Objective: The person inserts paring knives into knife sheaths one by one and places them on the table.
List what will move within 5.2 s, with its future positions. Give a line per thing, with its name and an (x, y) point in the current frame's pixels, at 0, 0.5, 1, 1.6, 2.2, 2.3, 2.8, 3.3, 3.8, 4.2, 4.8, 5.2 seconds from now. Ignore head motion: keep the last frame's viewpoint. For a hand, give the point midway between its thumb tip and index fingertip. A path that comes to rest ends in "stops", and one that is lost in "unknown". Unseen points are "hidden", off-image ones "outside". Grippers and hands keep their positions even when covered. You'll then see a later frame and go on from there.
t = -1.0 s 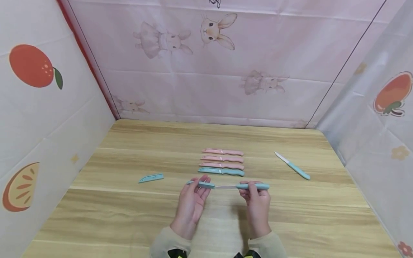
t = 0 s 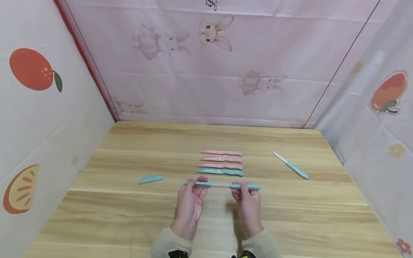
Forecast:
turquoise paring knife: (234, 186) (230, 187) (230, 187) (229, 187) (227, 187) stops
right hand: (237, 183) (233, 184) (232, 183) (232, 183) (231, 184) stops

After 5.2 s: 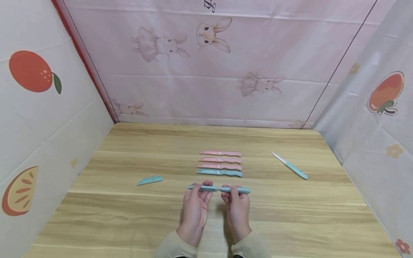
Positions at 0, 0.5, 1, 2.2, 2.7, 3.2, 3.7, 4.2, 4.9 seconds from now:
turquoise paring knife: (223, 189) (223, 190) (222, 190) (222, 175) (221, 179) stops
turquoise knife sheath: (202, 188) (203, 188) (204, 188) (207, 172) (208, 178) stops
turquoise knife sheath: (150, 180) (150, 180) (150, 180) (150, 180) (150, 180) (150, 180) (151, 181) (153, 182) (172, 179)
left hand: (196, 184) (197, 184) (198, 184) (194, 176) (196, 183) (187, 177) (149, 177) (152, 184) (165, 181)
right hand: (228, 185) (228, 186) (227, 187) (237, 180) (232, 182) (236, 183) (267, 170) (294, 166) (294, 177)

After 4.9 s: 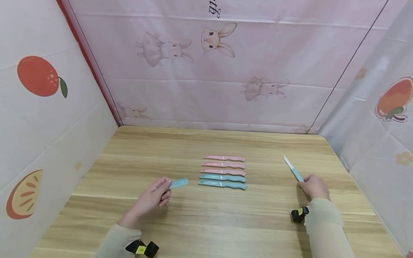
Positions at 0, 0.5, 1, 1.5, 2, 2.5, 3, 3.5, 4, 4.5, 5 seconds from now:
turquoise paring knife: (296, 173) (299, 167) (295, 170) (254, 185) (245, 188) (245, 188) (241, 189) (239, 190) (236, 191) stops
turquoise knife sheath: (175, 184) (183, 186) (192, 185) (200, 187) (203, 187) stops
left hand: (168, 185) (180, 184) (189, 182) (193, 183) (196, 183) (197, 183) stops
right hand: (299, 183) (301, 170) (302, 166) (261, 180) (253, 183) (253, 184) (248, 185) (246, 186) stops

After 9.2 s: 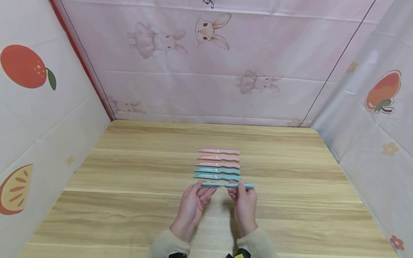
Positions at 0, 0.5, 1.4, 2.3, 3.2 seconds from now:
turquoise paring knife: (228, 185) (228, 185) (227, 184) (221, 176) hidden
turquoise knife sheath: (206, 184) (207, 184) (207, 184) (206, 175) hidden
left hand: (200, 180) (201, 180) (201, 180) (190, 175) unknown

